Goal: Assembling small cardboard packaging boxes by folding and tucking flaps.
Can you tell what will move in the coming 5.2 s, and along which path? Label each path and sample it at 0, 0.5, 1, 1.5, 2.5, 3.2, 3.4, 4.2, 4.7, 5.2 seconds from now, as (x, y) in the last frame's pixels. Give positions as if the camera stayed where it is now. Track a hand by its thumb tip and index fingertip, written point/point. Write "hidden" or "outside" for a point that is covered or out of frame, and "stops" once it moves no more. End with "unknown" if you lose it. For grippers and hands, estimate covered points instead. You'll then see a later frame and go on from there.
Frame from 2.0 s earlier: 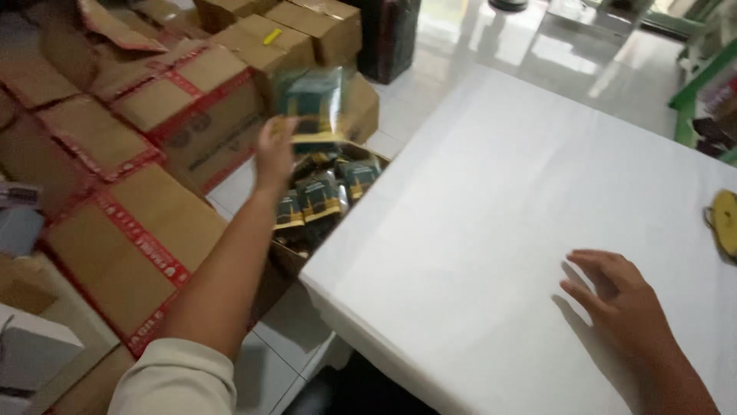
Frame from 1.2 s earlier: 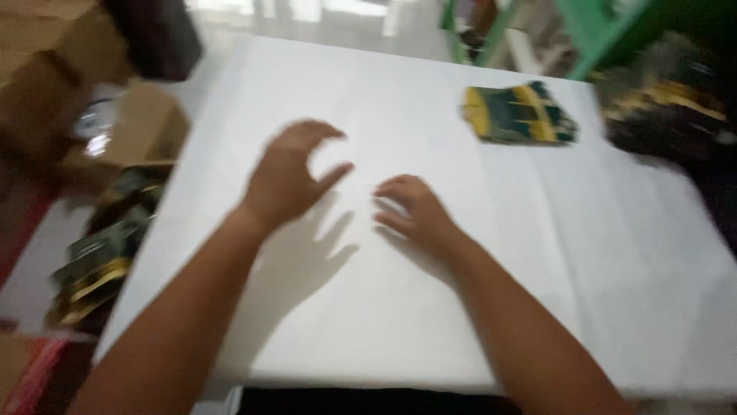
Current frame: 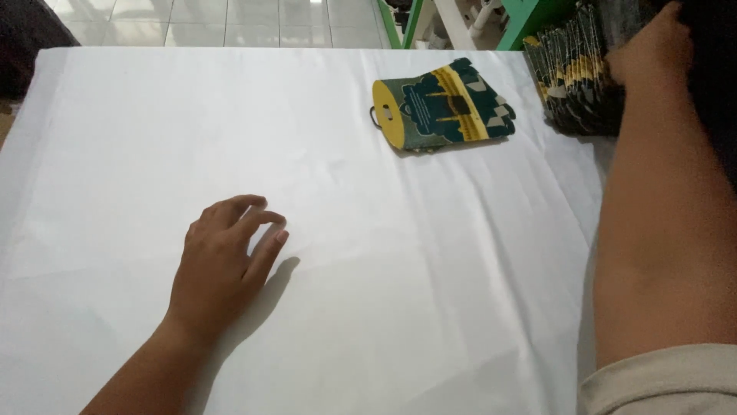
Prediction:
bunch of flat green and yellow box blanks: (624, 25) (648, 1) outside (237, 155) (99, 253) stops
green and yellow gift box: hidden hidden hidden (290, 112) (241, 184) (249, 211) (253, 223) (249, 249) (247, 250) (252, 231)
left hand: (275, 233)/(283, 228) (278, 241)/(281, 228) (255, 218)/(256, 192) (226, 196)/(227, 197) (226, 201)/(203, 172) (292, 256)/(215, 167) (303, 272)/(220, 172) (193, 257)/(207, 244) (214, 252)/(203, 243) (226, 231)/(224, 217)
right hand: (610, 59)/(676, 11) (669, 35)/(669, 27) (436, 36)/outside (314, 184)/(299, 133) (338, 193)/(350, 137) (272, 243)/(327, 145) (282, 235)/(258, 207) (294, 240)/(292, 228) (298, 244)/(298, 232) (265, 272)/(250, 262)

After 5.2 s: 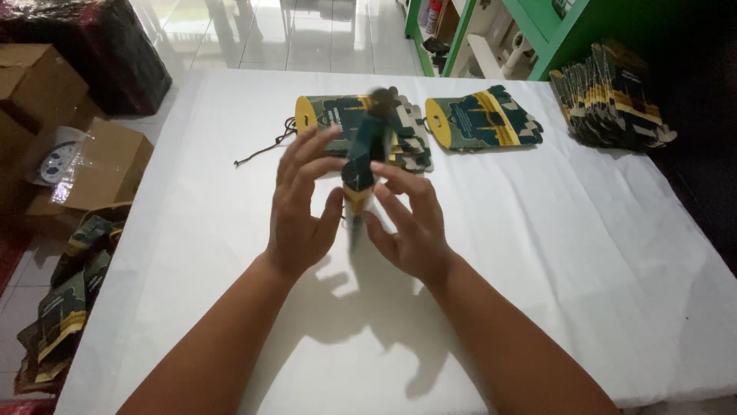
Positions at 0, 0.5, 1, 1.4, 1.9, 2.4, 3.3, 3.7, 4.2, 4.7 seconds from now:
left hand: (341, 182)/(350, 165) (357, 197)/(351, 180) (367, 207)/(361, 196) (364, 203)/(357, 194) (324, 180)/(323, 148) (359, 229)/(366, 206) (364, 210)/(347, 194) (352, 191)/(329, 175) (358, 202)/(341, 189) (366, 211)/(342, 199)
right hand: (364, 213)/(370, 190) (361, 201)/(366, 181) (355, 201)/(360, 193) (363, 205)/(370, 191) (397, 183)/(405, 162) (377, 212)/(372, 189) (376, 206)/(372, 190) (414, 204)/(429, 158) (377, 186)/(378, 188) (373, 186)/(377, 193)

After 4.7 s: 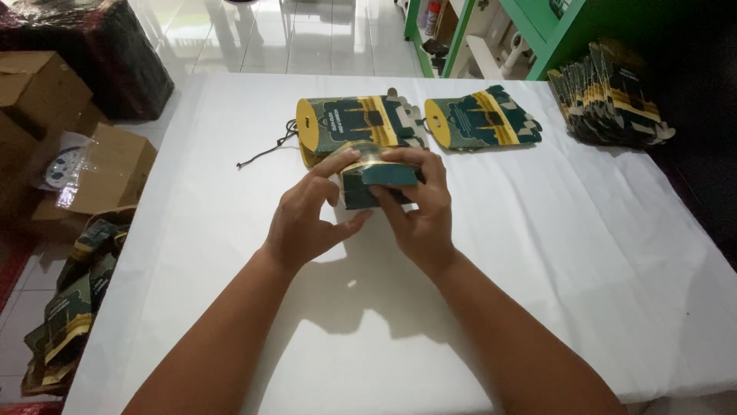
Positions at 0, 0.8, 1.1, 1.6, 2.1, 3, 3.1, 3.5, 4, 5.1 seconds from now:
green and yellow gift box: (378, 180) (369, 175) (368, 181) (364, 182) (358, 178) (350, 181) (358, 185) (366, 192) (364, 189) (358, 189)
left hand: (366, 211)/(342, 199) (354, 195)/(337, 190) (356, 198)/(362, 180) (370, 204)/(373, 186) (369, 197)/(360, 191) (359, 217)/(319, 153) (375, 232)/(347, 170) (381, 244)/(367, 204) (380, 236)/(358, 198) (380, 232)/(346, 182)
right hand: (373, 186)/(377, 192) (406, 193)/(382, 166) (378, 191)/(373, 177) (379, 184)/(385, 182) (365, 201)/(373, 170) (371, 256)/(363, 185) (394, 256)/(365, 183) (384, 213)/(373, 172) (370, 200)/(377, 164) (367, 217)/(373, 178)

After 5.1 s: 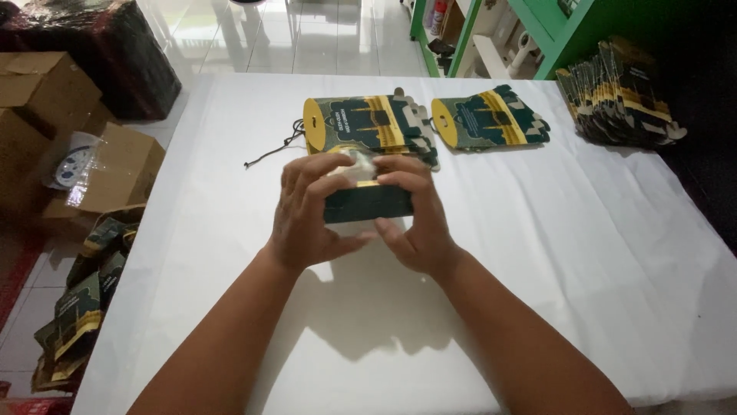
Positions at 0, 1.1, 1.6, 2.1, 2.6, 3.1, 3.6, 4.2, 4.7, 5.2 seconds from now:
green and yellow gift box: (364, 189) (357, 174) (361, 184) (363, 190) (360, 193) (362, 192) (363, 200) (367, 202) (360, 197) (194, 190)
left hand: (386, 232)/(352, 182) (394, 217)/(320, 125) (386, 208)/(337, 139) (385, 210)/(346, 168) (344, 188)/(333, 173) (339, 185)/(300, 127) (352, 193)/(344, 187) (361, 194)/(373, 186) (365, 199)/(366, 173) (218, 236)/(183, 202)
right hand: (373, 217)/(379, 178) (403, 186)/(393, 140) (443, 166)/(445, 163) (394, 188)/(399, 170) (397, 183)/(400, 164) (396, 183)/(412, 140) (393, 189)/(394, 180) (385, 197)/(383, 171) (381, 204)/(406, 144) (349, 259)/(335, 223)

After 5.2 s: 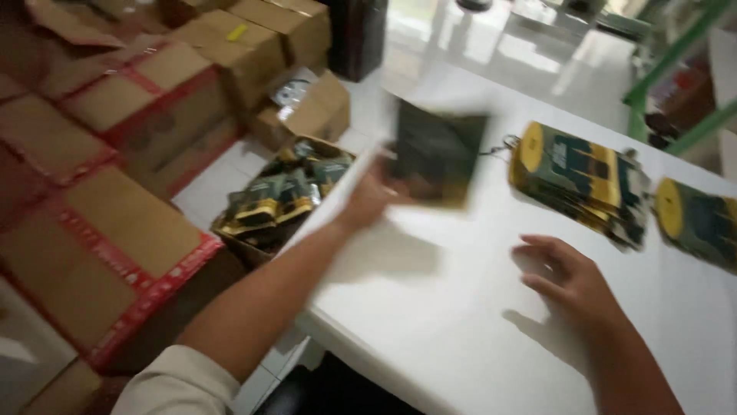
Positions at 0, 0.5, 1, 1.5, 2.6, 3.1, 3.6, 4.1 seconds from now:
green and yellow gift box: (435, 156) (297, 207) stops
green and yellow gift box: (579, 171) (579, 171) (579, 171) (601, 163) (586, 239) (602, 241) (594, 252) (589, 250)
left hand: (415, 198)/(402, 159) (286, 133)/(266, 125) (550, 227)/(537, 226) (528, 202)/(526, 205) (613, 310)/(599, 174) (617, 298)/(593, 177) (582, 252)/(595, 247) (575, 233)/(580, 228)
right hand: (522, 279)/(519, 242) (531, 268)/(520, 251) (561, 227)/(559, 238) (641, 185)/(643, 180) (643, 289)/(642, 201) (619, 266)/(641, 241) (621, 268)/(614, 254) (655, 280)/(652, 254)

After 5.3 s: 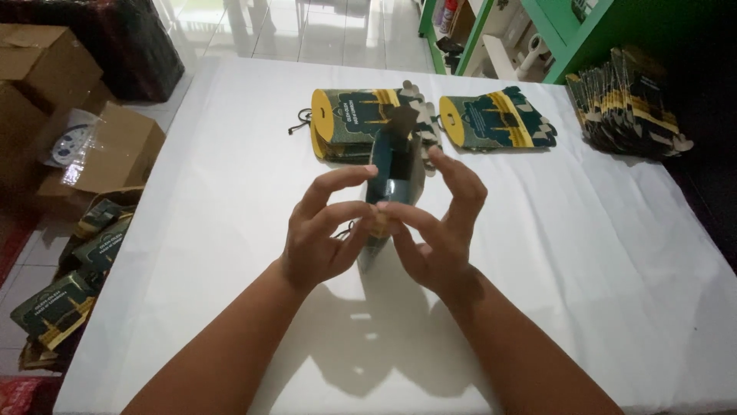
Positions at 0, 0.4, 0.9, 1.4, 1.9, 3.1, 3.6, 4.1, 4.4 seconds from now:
left hand: (379, 216)/(381, 211) (375, 214)/(375, 214) (339, 186)/(331, 136) (379, 217)/(388, 207) (380, 219)/(381, 215) (380, 208)/(378, 203) (379, 216)/(359, 205) (375, 209)/(351, 200) (365, 203)/(373, 183)
right hand: (384, 210)/(379, 208) (390, 219)/(403, 211) (397, 213)/(426, 195) (404, 211)/(393, 196) (387, 221)/(399, 206) (384, 205)/(396, 191) (393, 196)/(402, 204) (416, 202)/(399, 189) (398, 197)/(391, 172)

